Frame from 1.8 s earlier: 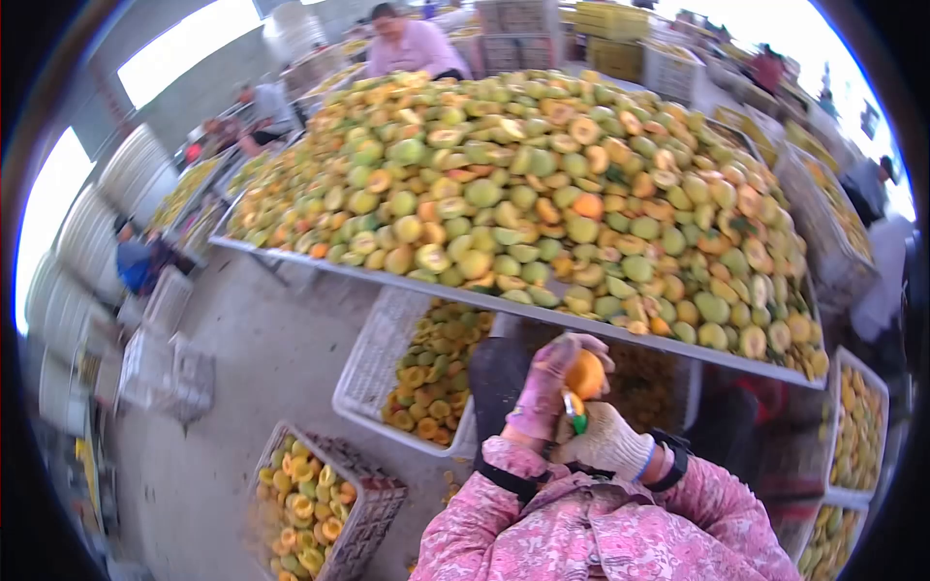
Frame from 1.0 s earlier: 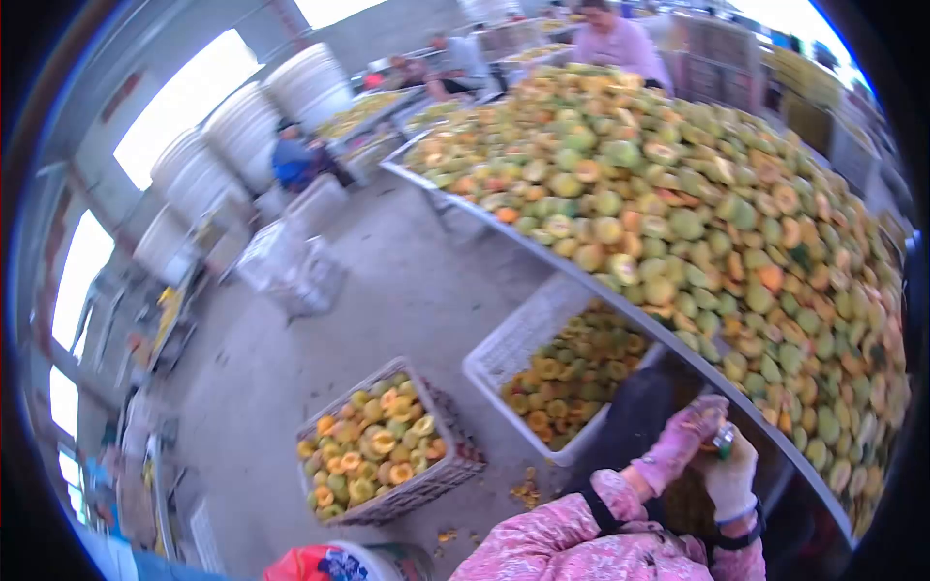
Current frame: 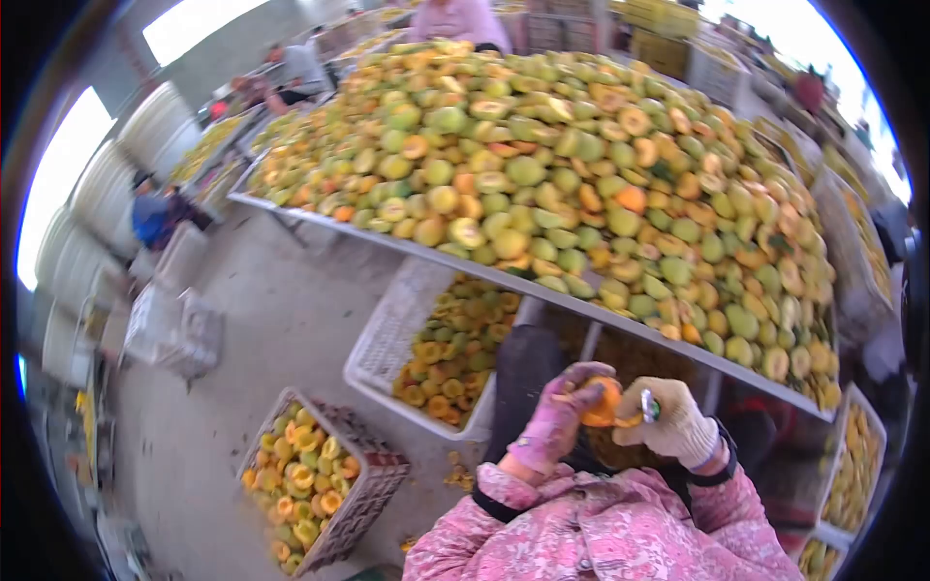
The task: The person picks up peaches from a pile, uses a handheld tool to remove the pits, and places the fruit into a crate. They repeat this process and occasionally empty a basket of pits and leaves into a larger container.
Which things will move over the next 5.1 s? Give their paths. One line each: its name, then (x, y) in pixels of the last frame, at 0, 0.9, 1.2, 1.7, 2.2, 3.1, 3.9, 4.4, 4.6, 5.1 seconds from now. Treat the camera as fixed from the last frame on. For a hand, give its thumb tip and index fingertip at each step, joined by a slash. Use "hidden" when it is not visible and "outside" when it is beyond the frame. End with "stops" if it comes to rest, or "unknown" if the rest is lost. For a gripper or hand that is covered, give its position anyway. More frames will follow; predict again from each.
green-handled pitting tool: (650, 408) (627, 409) (582, 376) (577, 361) (578, 352) (588, 375) (583, 281) (578, 235) (597, 225) (601, 329)
orange peach half: (599, 401) (559, 383) (551, 361) (540, 345) (556, 361) (578, 405) hidden hidden hidden hidden
pale green peach half: hidden hidden hidden hidden hidden hidden hidden hidden (579, 236) (557, 344)
left hand: (602, 388)/(609, 371) (549, 366)/(558, 351) (519, 348)/(536, 330) (508, 328)/(533, 321) (528, 339)/(560, 342) (559, 381)/(573, 364) (421, 370)/(420, 364) (372, 445)/(374, 441) (409, 397)/(417, 390) (525, 316)/(565, 312)
right hand: (618, 441)/(627, 416) (594, 440)/(599, 404) (570, 407)/(582, 380) (561, 387)/(577, 360) (589, 363)/(590, 347) (588, 384)/(589, 370) (589, 233)/(585, 225) (589, 259)/(588, 232) (578, 248)/(580, 228) (578, 340)/(592, 332)

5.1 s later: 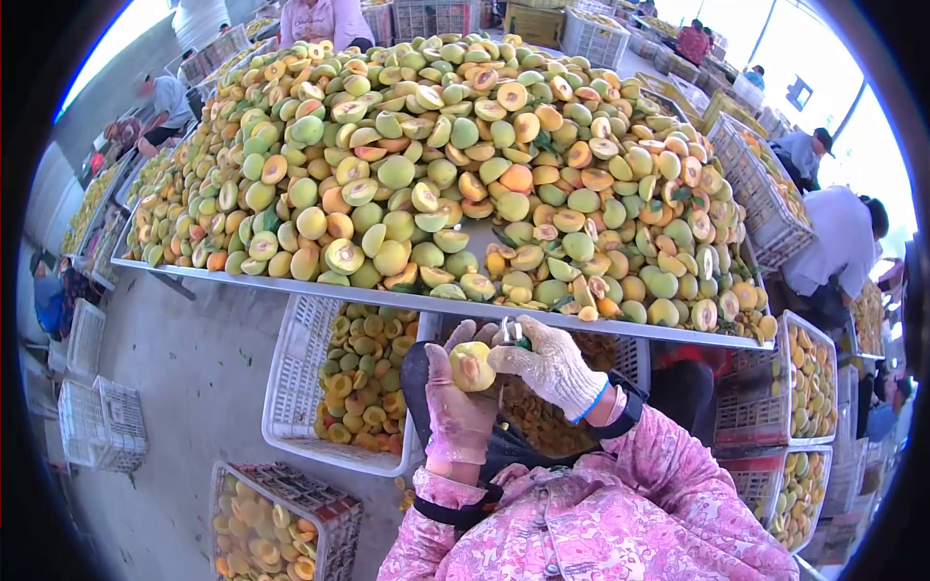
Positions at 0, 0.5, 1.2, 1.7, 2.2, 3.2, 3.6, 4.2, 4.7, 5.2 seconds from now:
green-handled pitting tool: (516, 338) (526, 374) (510, 393) (504, 410) (510, 414) (524, 426) (530, 432) (548, 433) (570, 401) (595, 361)
pale green peach half: (471, 366) (493, 368) (500, 378) (509, 389) (517, 394) (529, 405) (534, 410) (564, 408) (514, 371) (541, 367)
left hand: (427, 345)/(470, 327) (469, 346)/(490, 334) (511, 359)/(514, 349) (510, 368)/(517, 371) (527, 378)/(527, 381) (549, 385)/(547, 381) (552, 391)/(552, 392) (573, 388)/(578, 387) (489, 337)/(512, 337) (542, 354)/(559, 357)
right hand: (494, 358)/(506, 342) (519, 401)/(538, 373) (506, 433)/(511, 416) (484, 458)/(496, 444) (495, 461)/(503, 448) (519, 455)/(521, 438) (507, 478)/(513, 468) (527, 479)/(539, 474) (562, 428)/(566, 412) (571, 390)/(569, 379)

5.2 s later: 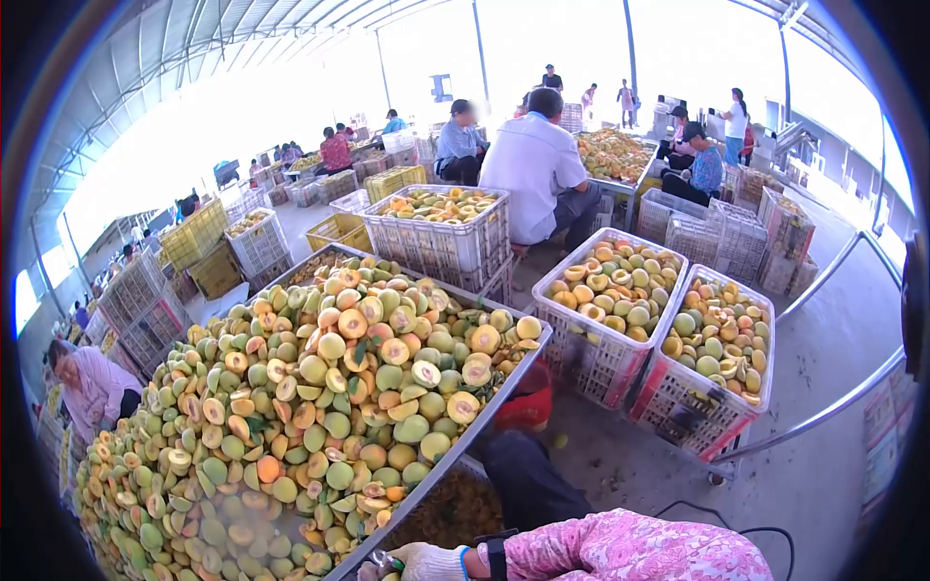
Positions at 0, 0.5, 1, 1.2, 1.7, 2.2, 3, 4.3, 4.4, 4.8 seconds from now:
green-handled pitting tool: (389, 564) (402, 554) (415, 536) (415, 530) (415, 544) (368, 533) (303, 512) (365, 572) (378, 580) outside
pale green peach half: outside (383, 575) (387, 561) (385, 553) (404, 563) hidden hidden hidden hidden hidden
yellow peach half: hidden hidden hidden hidden hidden hidden (303, 522) outside outside outside
left hand: outside/(383, 571) outside/(395, 577) (360, 553)/(374, 538) (349, 551)/(370, 532) (375, 561)/(395, 547) outside/(406, 571) outside outside outside outside
right hand: outside (425, 574)/(410, 558) (435, 557)/(418, 533) (437, 537)/(425, 525) (437, 547)/(433, 540) (427, 569)/(430, 568) (316, 517)/(307, 501) outside outside outside

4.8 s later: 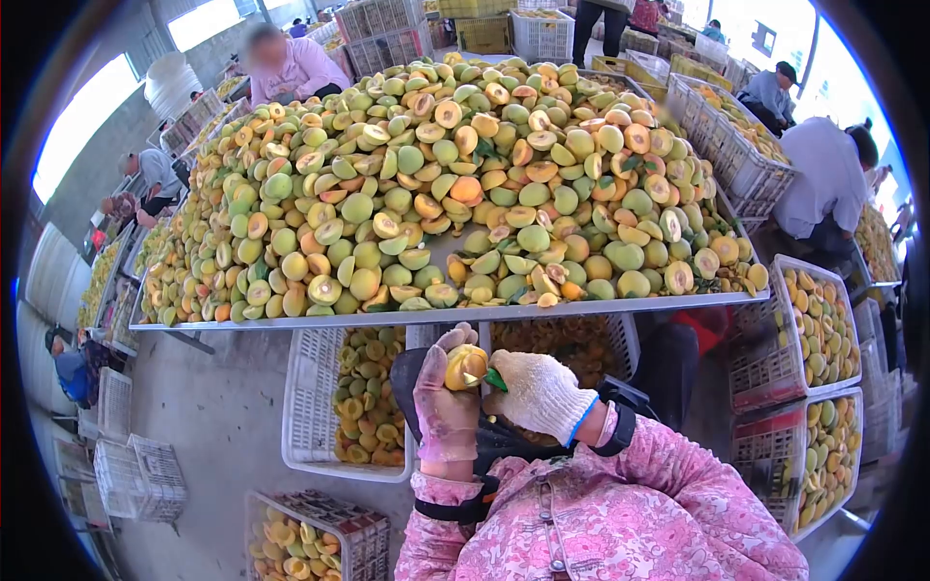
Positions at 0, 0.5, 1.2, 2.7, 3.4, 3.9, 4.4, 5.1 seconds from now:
green-handled pitting tool: (490, 378) (474, 374) (464, 398) (552, 390) (523, 343) (516, 324) (508, 325) (512, 350)
yellow peach half: (465, 367) (455, 360) (455, 376) (478, 340) (493, 345) (501, 360) (469, 355) (488, 365)
left hand: (429, 349)/(455, 334) (440, 343)/(456, 336) (443, 354)/(461, 355) (448, 308)/(479, 311) (479, 333)/(484, 317) (476, 341)/(490, 322) (450, 341)/(463, 334) (463, 346)/(486, 341)
right hand: (489, 404)/(500, 377) (482, 386)/(478, 376) (454, 441)/(461, 430) (549, 444)/(546, 429) (491, 360)/(486, 343) (504, 366)/(509, 330) (510, 343)/(510, 322) (521, 356)/(523, 349)

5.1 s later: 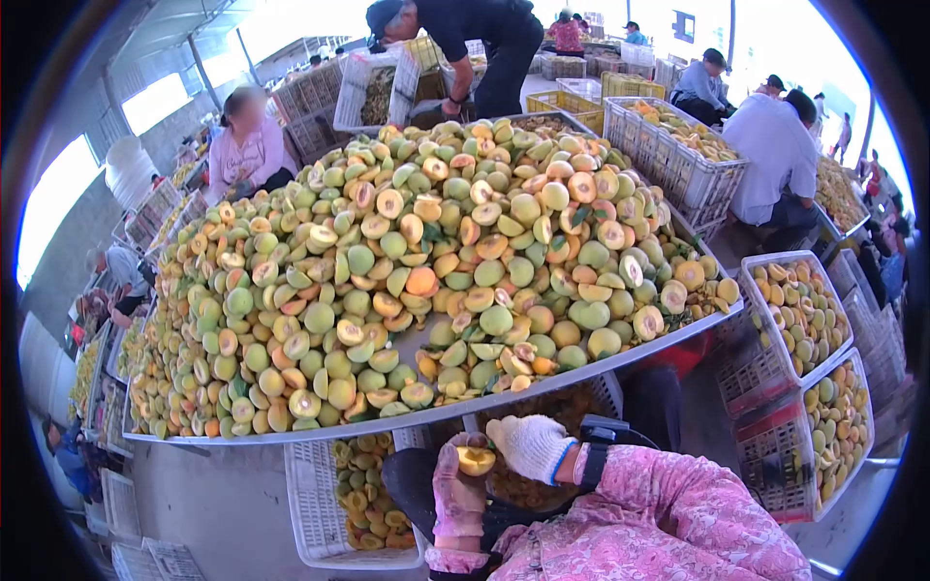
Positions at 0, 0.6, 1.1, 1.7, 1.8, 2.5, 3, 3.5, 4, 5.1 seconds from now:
green-handled pitting tool: (494, 440) (496, 454) (511, 463) (435, 297) (435, 305) (444, 372) (454, 440) (472, 457) (459, 465) (519, 468)
yellow peach half: (474, 460) (489, 479) (355, 499) hidden hidden hidden hidden hidden hidden hidden
red-orange peach half: (421, 282) (421, 282) (421, 282) (421, 282) (416, 285) (410, 293) (414, 452) (436, 454) (440, 459) (515, 448)
left hand: (446, 449)/(467, 438) (463, 471)/(476, 457) (342, 499)/(338, 483) (343, 491)/(350, 489) (340, 488)/(350, 486) (321, 470)/(338, 464) (361, 439)/(386, 413) (389, 454)/(416, 432) (403, 459)/(422, 436) (536, 437)/(543, 429)
right hand: (504, 444)/(504, 437) (506, 460)/(506, 452) (510, 495)/(513, 477) (443, 303)/(436, 288) (428, 286)/(413, 268) (415, 292)/(416, 269) (408, 426)/(409, 445) (477, 488)/(479, 451) (461, 496)/(466, 462) (500, 508)/(509, 501)

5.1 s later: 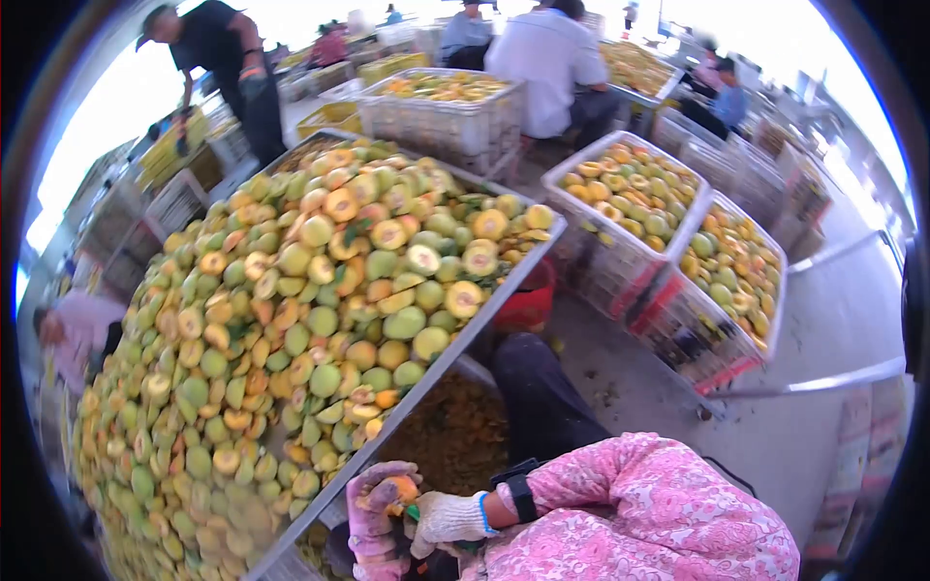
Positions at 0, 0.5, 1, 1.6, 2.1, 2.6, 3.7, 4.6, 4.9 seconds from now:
green-handled pitting tool: (411, 511) outside outside (443, 479) (388, 493) (373, 493) (382, 532) (399, 486) (438, 451)
red-orange peach half: (400, 492) (379, 541) (401, 574) (366, 511) (371, 523) (399, 513) (386, 549) (405, 547) outside
left hand: (393, 488)/(407, 468) (368, 557)/(367, 545) outside/(383, 575) (315, 535)/(335, 498) (341, 544)/(338, 521) (375, 550)/(363, 513) (348, 580)/(354, 552) (366, 571)/(369, 544) outside
right hand: (420, 553)/(424, 542) outside outside (474, 491)/(446, 469) (401, 527)/(387, 500) (399, 528)/(376, 513) (399, 534)/(381, 520) (421, 500)/(408, 479) (459, 477)/(448, 456)

